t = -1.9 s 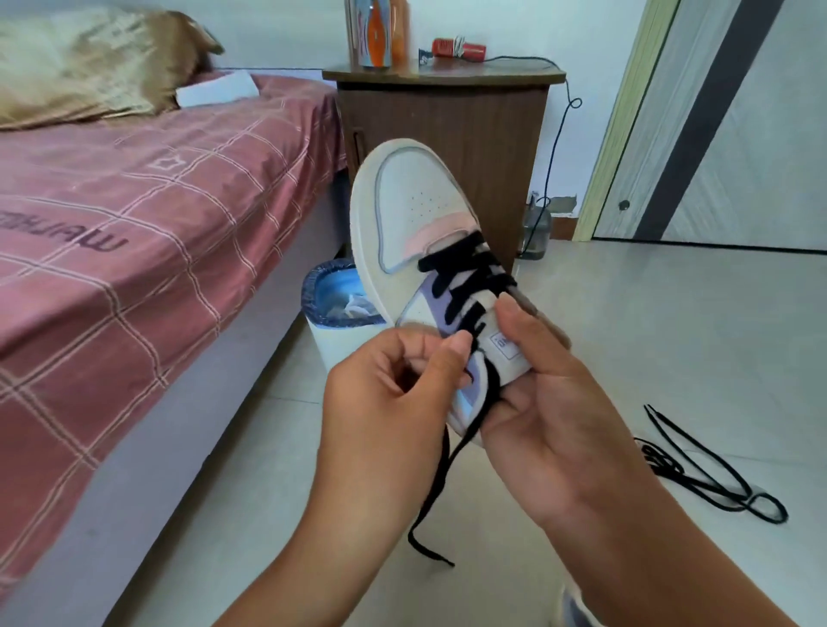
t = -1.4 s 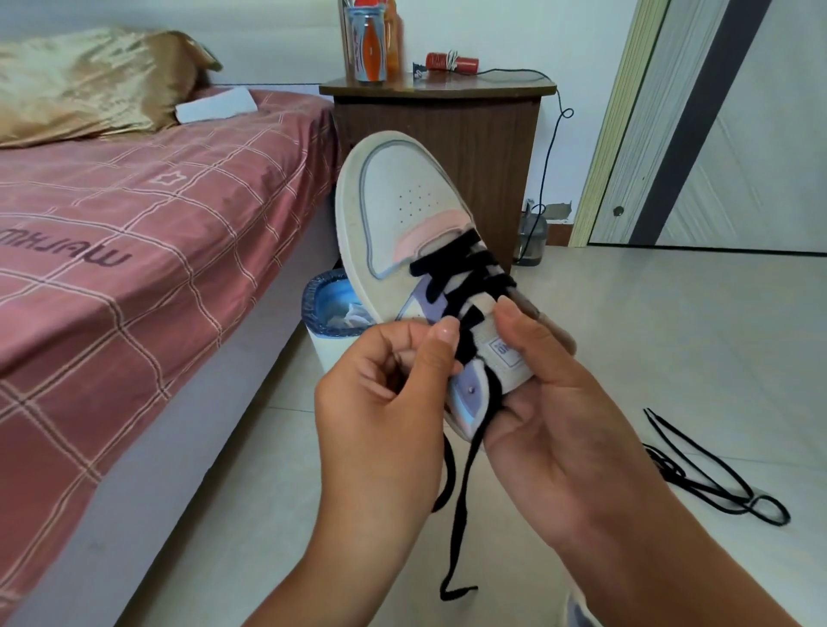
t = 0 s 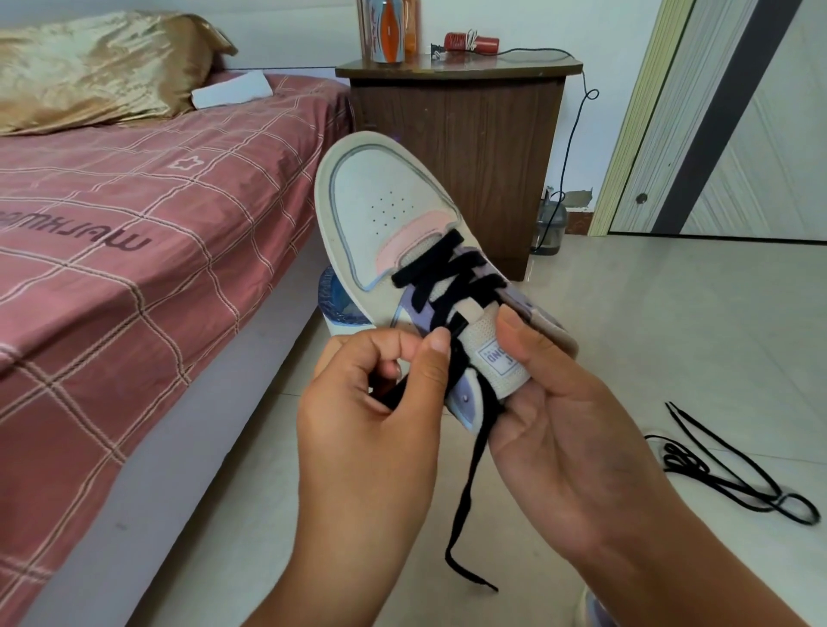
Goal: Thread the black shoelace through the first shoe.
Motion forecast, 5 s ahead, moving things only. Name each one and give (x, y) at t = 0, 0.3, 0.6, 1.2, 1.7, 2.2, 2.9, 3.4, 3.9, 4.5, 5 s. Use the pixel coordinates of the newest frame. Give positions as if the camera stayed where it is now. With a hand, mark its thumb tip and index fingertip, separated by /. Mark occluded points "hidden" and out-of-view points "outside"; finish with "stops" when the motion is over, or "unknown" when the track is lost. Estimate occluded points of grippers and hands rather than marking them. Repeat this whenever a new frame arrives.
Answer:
white and lavender sneaker: (426, 274) (408, 269) (408, 270) (470, 312) (469, 482) (487, 518) (496, 556) (472, 536) (448, 528) (478, 373) (483, 317)
black shoelace: (450, 295) (433, 288) (434, 289) (444, 388) (478, 413) (501, 469) (496, 489) (482, 495) (459, 482) (490, 356) (493, 329)
left hand: (441, 325)/(438, 338) (460, 306)/(446, 336) (452, 316)/(452, 344) (450, 325)/(451, 337) (273, 281)/(280, 280) (498, 434)/(477, 440) (392, 351)/(376, 360) (490, 465)/(469, 457) (473, 413)/(459, 420) (494, 427)/(452, 387) (457, 426)/(428, 350)
right hand: (496, 319)/(460, 283) (485, 321)/(446, 286) (479, 326)/(440, 298) (471, 338)/(449, 326) (490, 388)/(486, 414) (493, 409)/(501, 434) (501, 457)/(514, 480) (512, 487)/(502, 479) (515, 500)/(485, 468) (504, 405)/(504, 381) (494, 398)/(471, 355)

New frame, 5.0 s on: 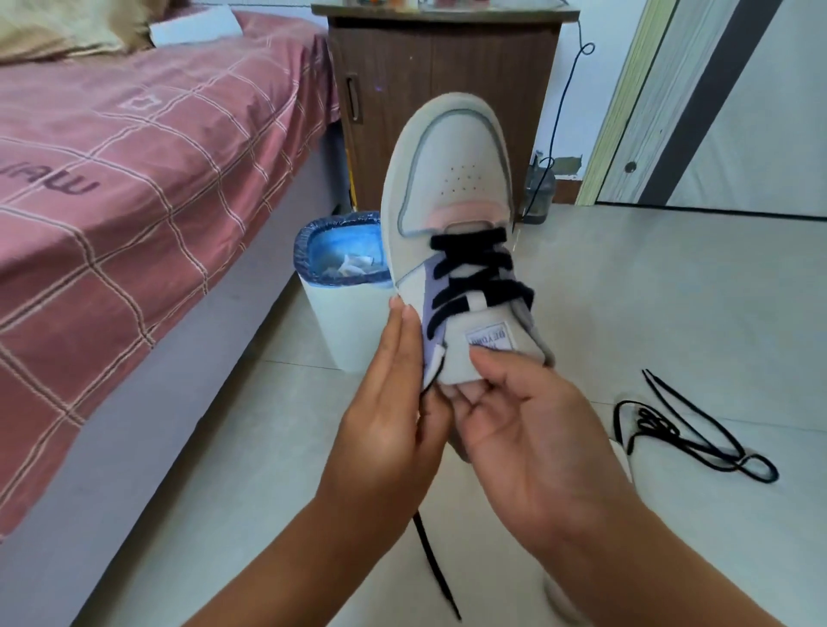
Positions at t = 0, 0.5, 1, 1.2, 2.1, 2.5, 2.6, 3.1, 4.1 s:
white and lavender sneaker: (463, 265) (431, 317) (446, 322) (454, 335) (430, 369) (422, 357) (423, 353) (417, 342) (430, 346)
black shoelace: (473, 278) (432, 264) (443, 249) (450, 255) (429, 302) (426, 296) (429, 291) (431, 285) (431, 282)
left hand: (432, 381)/(404, 303) (391, 347)/(399, 283) (391, 338)/(424, 333) (418, 351)/(423, 334) (400, 373)/(395, 355) (382, 374)/(373, 361) (384, 377)/(370, 365) (372, 374)/(355, 354) (384, 372)/(407, 355)
right hand: (472, 350)/(449, 306) (471, 327)/(456, 295) (489, 318)/(464, 293) (462, 297)/(467, 293) (450, 336)/(448, 340) (444, 317)/(440, 318) (440, 310)/(454, 311) (489, 286)/(498, 304) (451, 313)/(459, 314)

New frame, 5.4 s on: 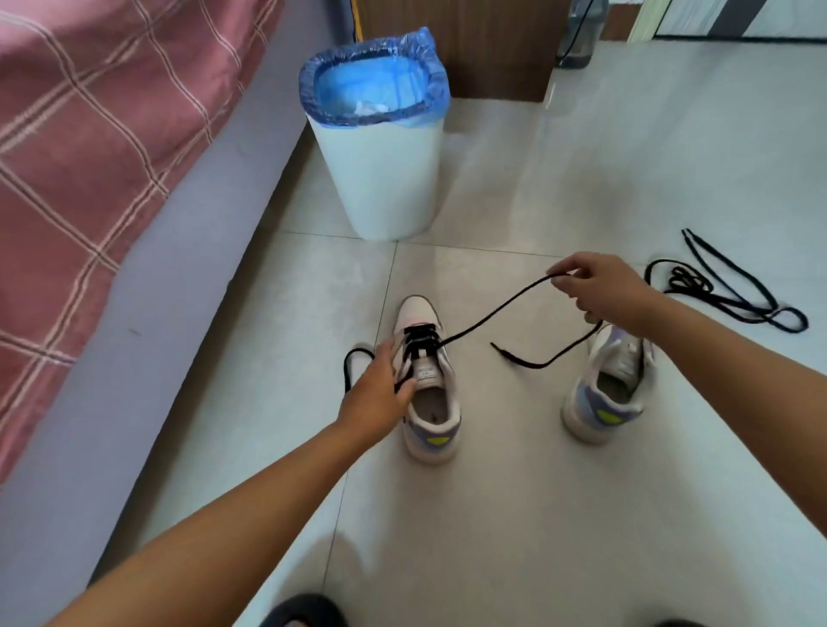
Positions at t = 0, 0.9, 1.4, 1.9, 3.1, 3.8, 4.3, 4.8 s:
white and lavender sneaker: (426, 378) (389, 374) (391, 375) (441, 406) (445, 398) (443, 397) (443, 402) (449, 389)
black shoelace: (437, 343) (413, 346) (413, 349) (502, 366) (437, 354) (436, 352) (453, 357) (454, 358)
left hand: (415, 377)/(403, 347) (351, 312)/(363, 318) (370, 390)/(359, 376) (484, 330)/(468, 346) (439, 367)/(437, 382) (443, 374)/(447, 371) (441, 371)/(443, 376) (443, 394)/(435, 398)
right hand: (554, 279)/(547, 280) (630, 254)/(612, 255) (582, 248)/(570, 272) (544, 265)/(522, 285) (468, 358)/(473, 347) (448, 367)/(454, 356) (451, 391)/(449, 378) (460, 398)/(474, 384)

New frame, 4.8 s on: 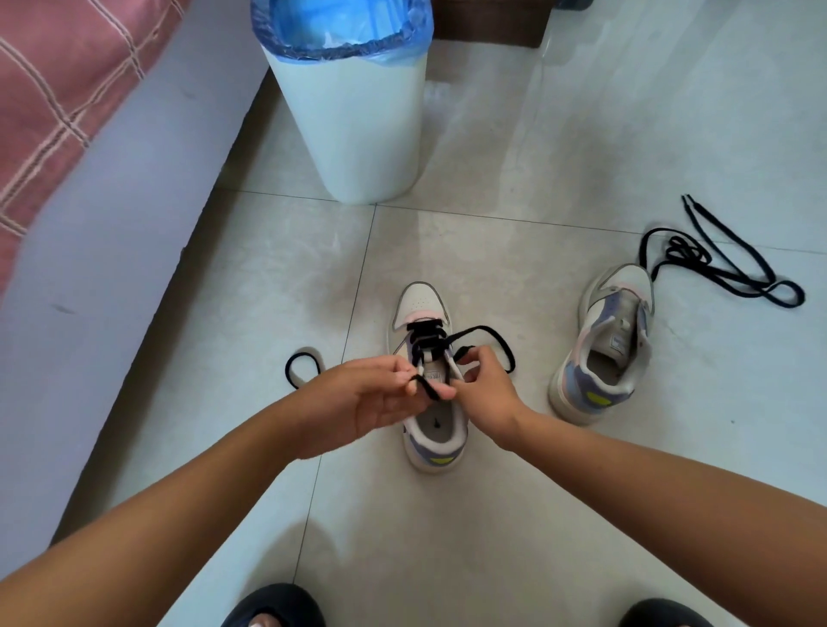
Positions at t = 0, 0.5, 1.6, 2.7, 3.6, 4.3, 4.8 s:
black shoelace: (433, 340) (429, 342) (441, 336) (441, 336) (437, 330) (451, 335) (446, 329)
left hand: (420, 380)/(410, 385) (402, 481)/(391, 495) (433, 360)/(431, 366) (430, 464)/(417, 472) (433, 356)/(432, 347) (441, 331)/(436, 330) (446, 350)/(437, 348)
right hand: (441, 378)/(457, 363) (443, 372)/(453, 345) (490, 326)/(488, 326) (469, 373)/(489, 372) (459, 333)/(461, 343) (461, 340)/(465, 339) (466, 349)/(457, 346)

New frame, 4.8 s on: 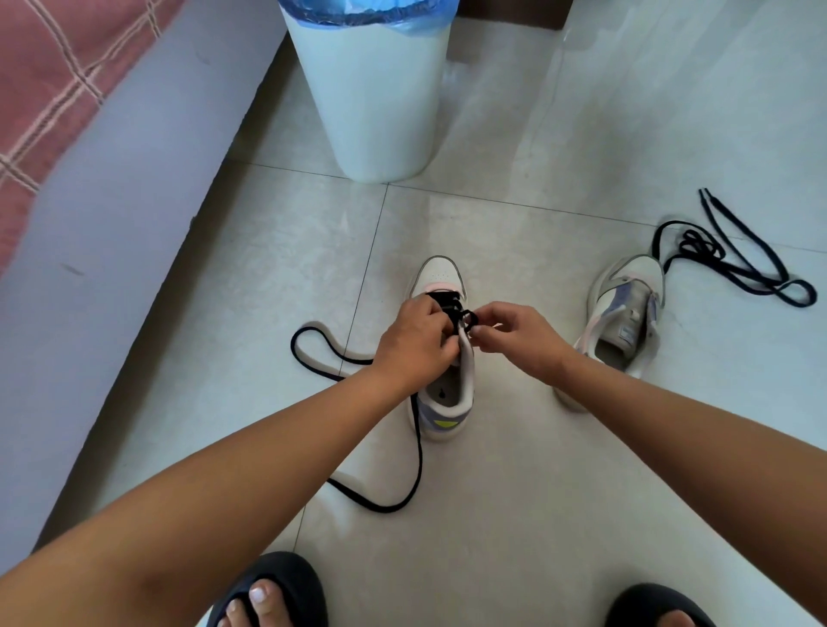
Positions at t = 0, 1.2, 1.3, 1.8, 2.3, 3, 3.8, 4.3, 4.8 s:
black shoelace: (455, 310) (457, 311) (455, 310) (449, 314) (447, 317) (435, 332) (436, 317) (418, 333) (434, 324)
left hand: (454, 331)/(445, 329) (448, 329)/(440, 323) (449, 331)/(439, 325) (448, 335)/(438, 329) (446, 357)/(438, 369) (383, 333)/(374, 359) (358, 310)/(357, 338) (282, 382)/(294, 395) (413, 344)/(409, 345)
right hand: (474, 331)/(465, 328) (471, 326)/(473, 323) (471, 324)/(474, 321) (457, 350)/(474, 319) (467, 348)/(486, 338) (463, 347)/(463, 327) (482, 264)/(477, 286) (437, 289)/(433, 287) (440, 353)/(439, 349)

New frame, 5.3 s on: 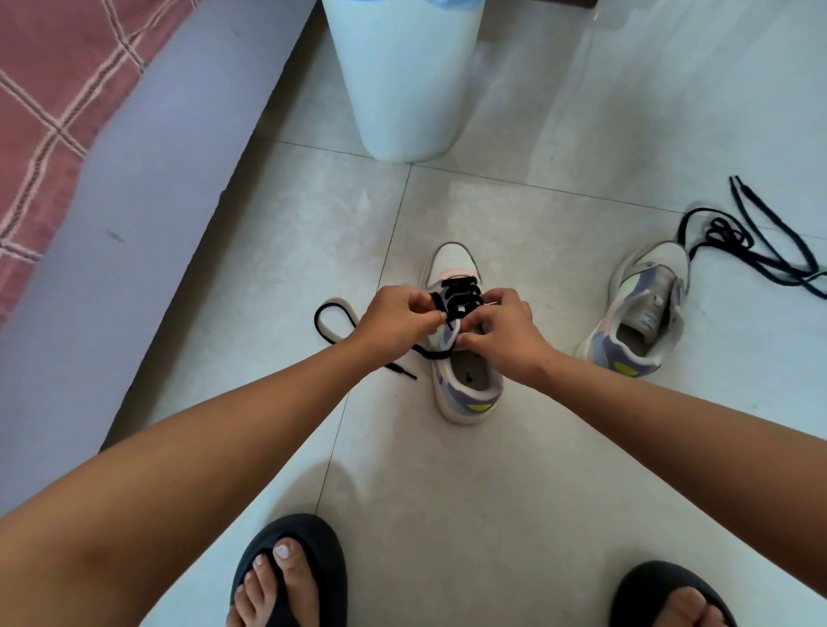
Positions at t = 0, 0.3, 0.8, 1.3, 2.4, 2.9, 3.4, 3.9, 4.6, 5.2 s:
left hand: (440, 315)/(438, 318) (443, 316)/(439, 320) (436, 321)/(435, 323) (456, 353)/(441, 330) (449, 336)/(438, 325) (447, 339)/(441, 350) (446, 327)/(435, 334) (413, 255)/(416, 265) (422, 346)/(436, 345) (431, 346)/(438, 341)
right hand: (456, 335)/(460, 330) (455, 336)/(459, 331) (454, 337)/(460, 332) (462, 338)/(463, 336) (472, 327)/(475, 328) (470, 342)/(473, 335) (501, 393)/(509, 392) (462, 336)/(477, 345) (501, 400)/(500, 405) (464, 339)/(475, 350)

